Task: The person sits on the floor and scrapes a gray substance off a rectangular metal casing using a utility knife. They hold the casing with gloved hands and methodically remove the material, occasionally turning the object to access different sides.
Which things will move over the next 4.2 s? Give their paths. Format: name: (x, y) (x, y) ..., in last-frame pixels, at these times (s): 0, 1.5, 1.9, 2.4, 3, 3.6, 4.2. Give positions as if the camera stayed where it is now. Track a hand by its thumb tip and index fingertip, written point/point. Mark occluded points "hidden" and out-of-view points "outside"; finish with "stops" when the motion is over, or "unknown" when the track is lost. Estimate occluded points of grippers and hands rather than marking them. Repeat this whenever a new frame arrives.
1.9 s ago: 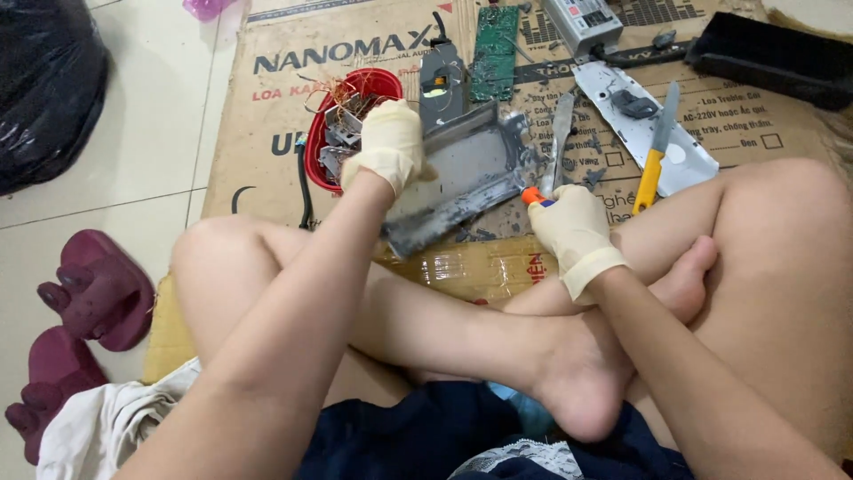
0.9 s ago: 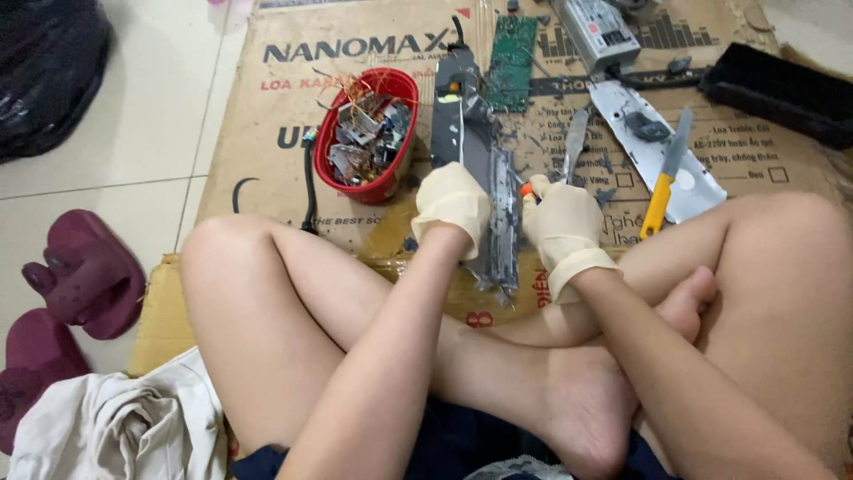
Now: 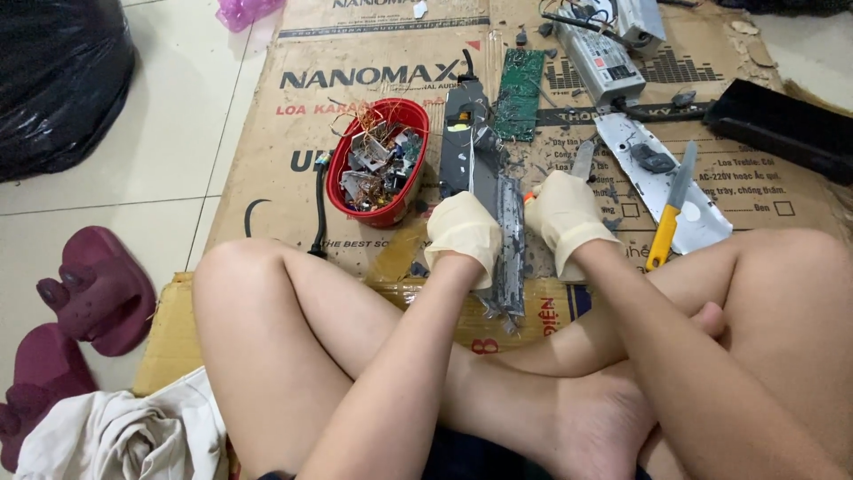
screwdriver with orange and blue handle: (530, 199) (553, 233) (544, 220) (542, 218) (536, 212) (527, 211) (543, 212)
left hand: (516, 247)/(472, 226) (505, 246)/(472, 229) (501, 243)/(470, 227) (500, 239)/(473, 224) (500, 230)/(476, 218) (496, 229)/(476, 219) (487, 232)/(471, 225)
right hand: (532, 198)/(537, 195) (553, 242)/(558, 227) (542, 229)/(543, 215) (544, 225)/(541, 219) (539, 216)/(540, 211) (530, 217)/(532, 221) (539, 219)/(546, 210)

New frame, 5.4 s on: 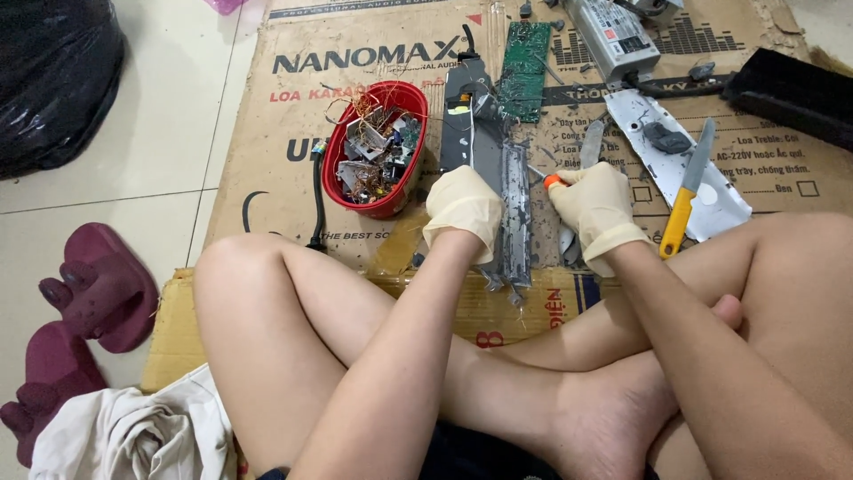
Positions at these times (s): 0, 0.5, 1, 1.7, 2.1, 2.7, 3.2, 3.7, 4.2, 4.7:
gray rectangular metal casing: (500, 191) (494, 191) (503, 202) (502, 184) (497, 174) (496, 176) (498, 169) (498, 173) (512, 167) (513, 165)
screwdriver with orange and blue handle: (552, 181) (562, 164) (565, 236) (545, 249) (538, 231) (538, 204) (540, 231) (536, 192) (545, 225) (549, 229)
left hand: (477, 209)/(468, 207) (471, 209)/(464, 208) (488, 214)/(471, 242) (488, 242)/(452, 236) (487, 247)/(455, 227) (484, 249)/(461, 225) (488, 243)/(466, 219) (488, 250)/(474, 224) (496, 242)/(489, 217) (491, 241)/(484, 218)
right hand: (550, 185)/(559, 178) (559, 169)/(563, 162) (565, 243)/(570, 228) (555, 260)/(560, 237) (539, 237)/(547, 236) (538, 207)/(541, 207) (541, 240)/(545, 220) (537, 201)/(542, 192) (546, 236)/(551, 210) (548, 241)/(553, 213)

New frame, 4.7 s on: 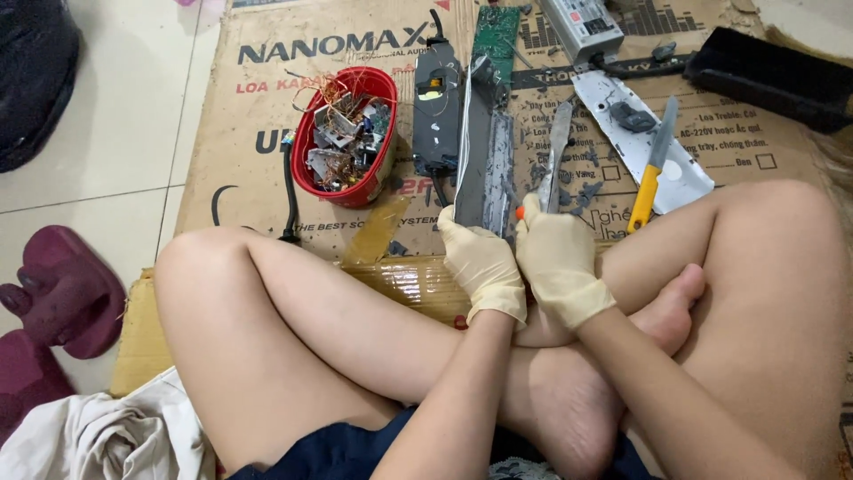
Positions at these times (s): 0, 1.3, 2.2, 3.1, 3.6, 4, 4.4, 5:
right hand: (521, 225)/(525, 197) (523, 219)/(527, 193) (524, 230)/(525, 205) (527, 235)/(530, 204) (523, 233)/(523, 204) (522, 220)/(530, 213) (526, 226)/(536, 225) (524, 208)/(528, 199)

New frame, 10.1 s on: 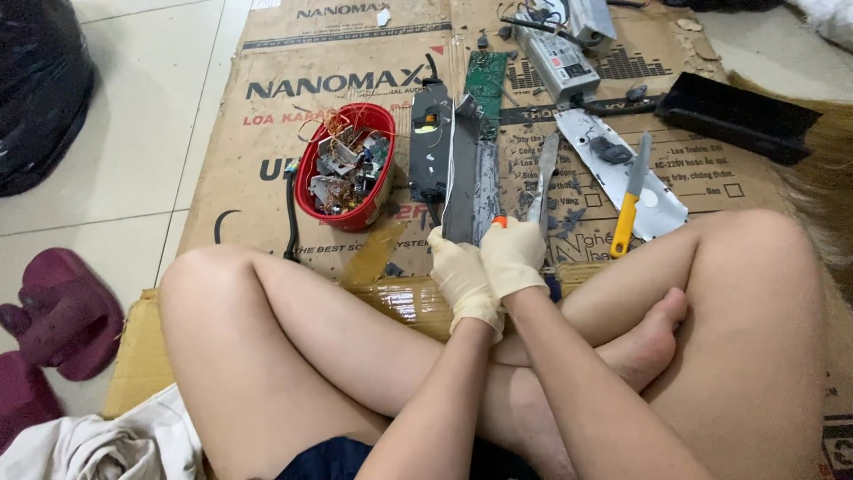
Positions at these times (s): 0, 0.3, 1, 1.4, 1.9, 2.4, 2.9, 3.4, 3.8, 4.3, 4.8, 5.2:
screwdriver with orange and blue handle: (501, 223) (499, 221) (513, 220) (514, 226) (517, 227) (522, 224) (511, 205) (521, 214) (517, 223) (520, 216) (521, 223) (511, 191)
right hand: (499, 223)/(501, 229) (498, 223)/(499, 228) (512, 226)/(512, 225) (512, 228)/(518, 216) (514, 226)/(523, 218) (521, 224)/(528, 216) (508, 205)/(514, 206) (519, 220)/(525, 208) (516, 228)/(524, 214) (519, 223)/(523, 206) (520, 227)/(525, 213) (505, 197)/(509, 190)

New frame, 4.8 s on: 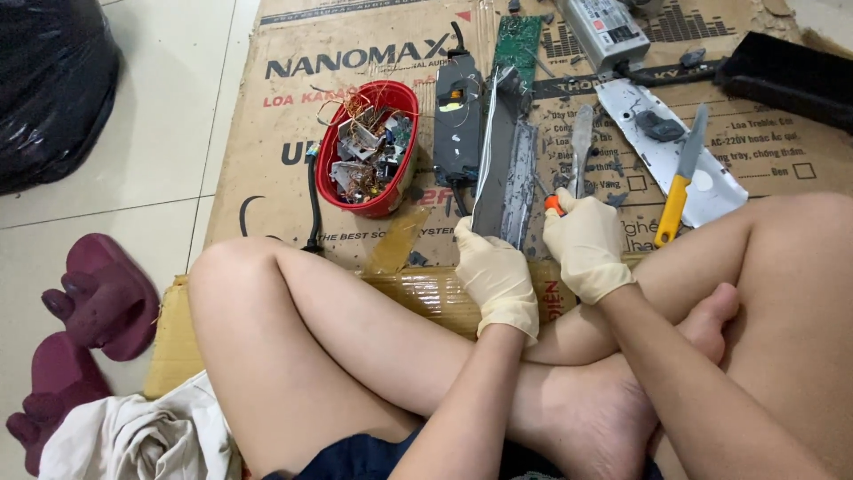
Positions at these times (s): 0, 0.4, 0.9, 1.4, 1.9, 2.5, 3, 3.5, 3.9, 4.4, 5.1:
gray rectangular metal casing: (504, 161) (501, 162) (503, 160) (503, 163) (500, 167) (562, 146) (546, 142) (539, 142) (524, 141) (539, 150) (545, 133)
screwdriver with orange and blue handle: (553, 204) (543, 169) (552, 182) (551, 162) (550, 174) hidden hidden (630, 180) stops
left hand: (486, 238)/(476, 218) (485, 240)/(473, 221) (484, 240)/(472, 221) (484, 240)/(474, 223) (486, 242)/(475, 224) (513, 233)/(489, 207) (469, 216)/(456, 193) (451, 211)/(437, 189) (452, 208)/(435, 191) (472, 214)/(460, 203) (409, 206)/(456, 223)
right hand: (552, 208)/(558, 193) (536, 176)/(540, 168) (551, 179)/(559, 176) (553, 159)/(561, 156) (548, 170)/(554, 170) (567, 160)/(602, 150) (589, 159)/(601, 145) (558, 175)/(555, 171) (576, 162)/(565, 182) (513, 239)/(539, 229) (546, 204)/(553, 210)

